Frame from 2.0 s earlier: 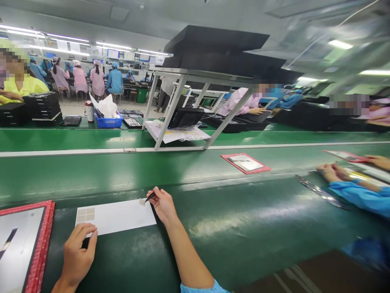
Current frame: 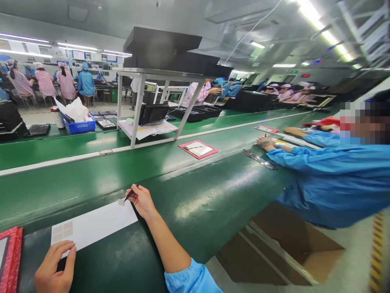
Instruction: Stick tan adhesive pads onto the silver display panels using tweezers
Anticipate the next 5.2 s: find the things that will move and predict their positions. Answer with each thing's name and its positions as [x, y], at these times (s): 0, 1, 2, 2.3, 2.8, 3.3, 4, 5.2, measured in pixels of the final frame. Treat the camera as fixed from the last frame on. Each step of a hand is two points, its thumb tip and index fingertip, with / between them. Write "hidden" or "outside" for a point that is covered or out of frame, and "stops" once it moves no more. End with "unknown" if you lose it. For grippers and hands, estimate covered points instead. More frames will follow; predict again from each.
black tweezers: [130, 194] [131, 193] [155, 191] [160, 190] [167, 189] [186, 183] [193, 185] [188, 184]
tan adhesive pad: [121, 202] [123, 200] [147, 197] [153, 195] [159, 193] [177, 187] [183, 187] [176, 186]
left hand: [74, 250]/[74, 247] [73, 250]/[73, 246] [72, 252]/[72, 249] [71, 252]/[70, 249] [71, 252]/[71, 249] [129, 206]/[129, 206] [164, 155]/[159, 154] unknown
right hand: [130, 182]/[133, 189] [132, 181]/[134, 187] [155, 182]/[156, 186] [161, 181]/[162, 185] [167, 180]/[169, 184] [187, 176]/[188, 180] [197, 178]/[196, 183] [192, 178]/[189, 182]

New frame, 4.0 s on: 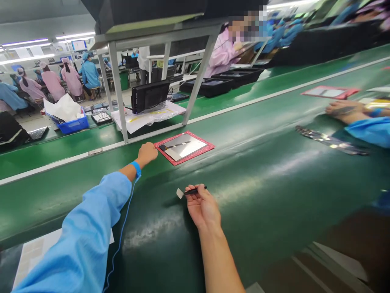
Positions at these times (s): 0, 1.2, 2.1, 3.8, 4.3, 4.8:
black tweezers: [194, 190] [186, 189] [200, 192] [195, 246] [188, 248] [179, 252]
tan adhesive pad: [180, 193] [171, 193] [193, 191] [184, 245] [176, 249] [167, 254]
silver display panel on red bubble wrap: [184, 146] hidden [127, 269] [130, 286] [131, 266] [135, 269]
right hand: [198, 181]/[198, 187] [191, 182]/[190, 186] [203, 182]/[203, 190] [197, 235]/[197, 241] unknown

